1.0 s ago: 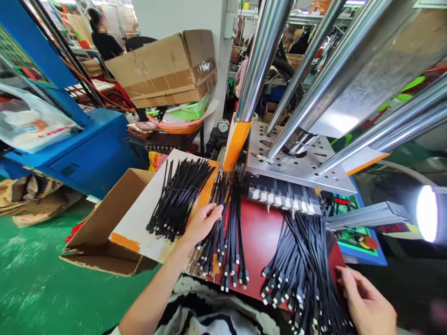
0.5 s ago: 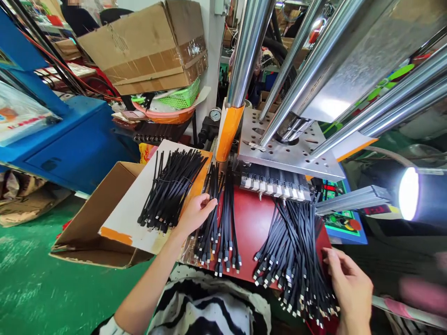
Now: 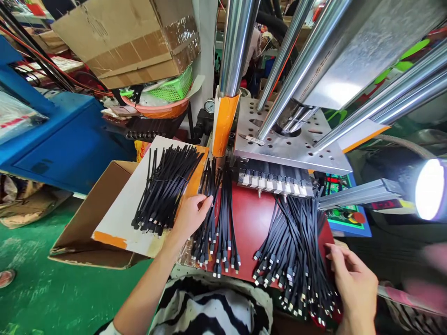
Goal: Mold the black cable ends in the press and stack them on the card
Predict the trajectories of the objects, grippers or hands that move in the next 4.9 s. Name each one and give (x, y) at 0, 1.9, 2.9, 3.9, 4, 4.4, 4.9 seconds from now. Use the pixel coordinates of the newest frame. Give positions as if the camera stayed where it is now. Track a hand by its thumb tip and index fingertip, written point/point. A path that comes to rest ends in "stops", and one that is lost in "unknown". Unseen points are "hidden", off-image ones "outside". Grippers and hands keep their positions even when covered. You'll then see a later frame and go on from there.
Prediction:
bunch of molded black cables: (272, 172) (272, 172) (272, 172) (263, 162) (264, 162) (313, 189) (272, 272)
left hand: (212, 197)/(208, 212) (208, 198)/(211, 199) (210, 202)/(212, 197) (209, 199)/(214, 202) (210, 199)/(214, 197) (226, 212)/(226, 187) (296, 325)/outside

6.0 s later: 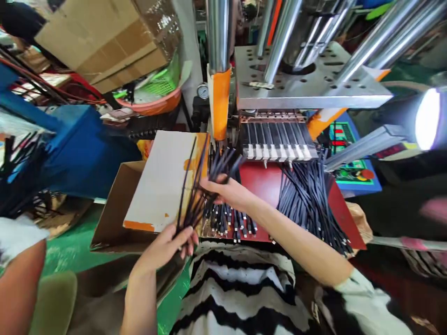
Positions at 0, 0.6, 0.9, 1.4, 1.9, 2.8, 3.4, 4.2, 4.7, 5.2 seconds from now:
bunch of molded black cables: (200, 191) (180, 174) (180, 174) (180, 174) hidden hidden hidden hidden hidden hidden
flat black cable: hidden hidden (247, 196) (281, 195) (286, 216) (290, 196) (277, 182) (249, 131) stops
flat black cable: hidden hidden hidden hidden (290, 187) (304, 213) (274, 191) (255, 131) stops
left hand: (198, 229)/(197, 237) (209, 223)/(208, 216) (253, 228)/(251, 217) (283, 218)/(276, 230) (290, 204)/(287, 212) (290, 190)/(293, 196) (277, 171)/(275, 179) (247, 158)/(257, 146) (254, 161)/(257, 146) (254, 126)/(248, 126)
right hand: (194, 184)/(199, 193) (253, 223)/(254, 224) (259, 231)/(258, 240) (286, 213)/(290, 220) (278, 265)/(284, 273) (289, 215)/(271, 207) (258, 205)/(265, 220) (250, 124)/(261, 128) (259, 123)/(256, 124) (259, 121)/(251, 123)

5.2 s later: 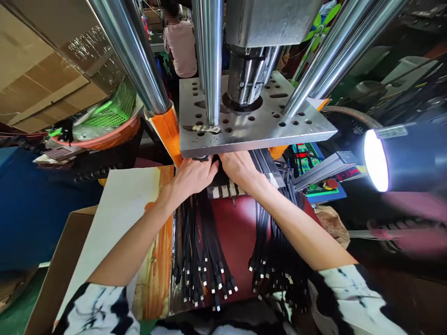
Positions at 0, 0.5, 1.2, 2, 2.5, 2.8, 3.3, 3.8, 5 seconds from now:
flat black cable: hidden hidden (244, 220) (244, 260) (248, 254) (248, 261) (267, 269) (253, 256) (230, 164)
flat black cable: hidden hidden hidden (236, 255) (244, 292) (238, 225) (250, 280) (250, 259) (221, 166)
left hand: (216, 161)/(212, 157) (193, 232)/(186, 245) (189, 230)/(186, 238) (247, 298)/(239, 316) (248, 310)/(244, 330) (251, 290)/(247, 290) (259, 254)/(264, 263) (279, 276)/(255, 266) (232, 200)/(236, 183)
right hand: (222, 153)/(215, 153) (271, 233)/(279, 237) (268, 275)/(277, 294) (243, 317)/outside (251, 274)/(250, 289) (254, 279)/(254, 296) (263, 275)/(258, 280) (253, 271)/(248, 282) (229, 160)/(243, 167)

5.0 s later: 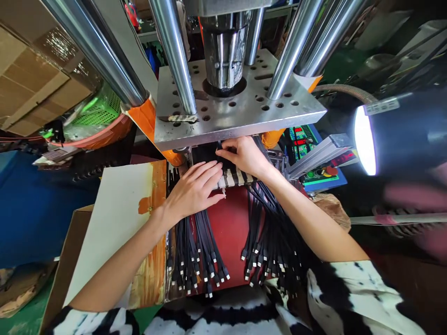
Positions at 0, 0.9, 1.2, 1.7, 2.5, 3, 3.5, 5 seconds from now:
flat black cable: hidden hidden hidden hidden (238, 240) (242, 280) (236, 274) (235, 157)
flat black cable: hidden hidden hidden (259, 211) (251, 244) (253, 268) (254, 256) (247, 151)
left hand: (222, 193)/(225, 175) (221, 146)/(219, 145) (205, 177)/(207, 177) (186, 227)/(183, 232) (258, 289)/(245, 311) (254, 262)/(247, 274) (251, 251)/(249, 262) (247, 190)/(247, 170)
right hand: (217, 152)/(231, 158) (224, 139)/(219, 139) (244, 168)/(234, 155) (275, 228)/(279, 232) (241, 315)/(250, 309) (240, 275)/(244, 296) (243, 269)/(235, 274) (232, 155)/(242, 158)

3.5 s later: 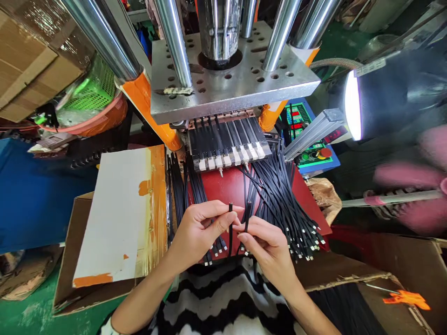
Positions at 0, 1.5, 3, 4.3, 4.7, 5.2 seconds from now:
flat black cable: (230, 231) (231, 136) (224, 137) (224, 137) (224, 137) hidden
flat black cable: (247, 219) (243, 128) (232, 136) (232, 136) (232, 136) hidden
flat black cable: hidden hidden hidden (247, 238) (241, 229) (246, 136)
flat black cable: hidden hidden hidden (262, 232) (246, 228) (257, 134)
left hand: (244, 213)/(243, 225) (242, 169)/(242, 149) (198, 208)/(185, 219) (260, 217)/(259, 221) (268, 200)/(256, 207) (235, 118)/(233, 127)
right hand: (237, 234)/(230, 240) (228, 133)/(238, 138) (283, 201)/(286, 210) (255, 235)/(240, 233) (237, 219)/(246, 236) (262, 154)/(281, 166)

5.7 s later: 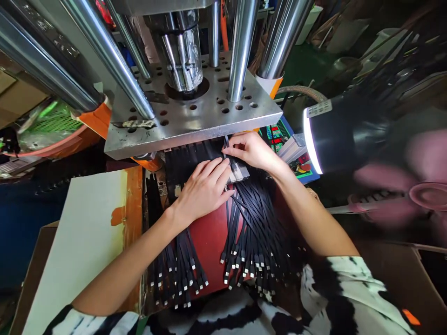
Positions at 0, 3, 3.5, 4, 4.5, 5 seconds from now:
small pile of black cables: (175, 256) (175, 256) (172, 248) (169, 245) stops
left hand: (232, 189)/(233, 169) outside (185, 225)/(178, 225) (193, 231)/(194, 228) (242, 265)/(237, 239) (247, 269)/(240, 239)
right hand: (221, 151)/(233, 157) (324, 238)/(322, 240) (274, 228)/(274, 226) (274, 204)/(273, 205) (250, 218)/(258, 211) (267, 211)/(269, 201)

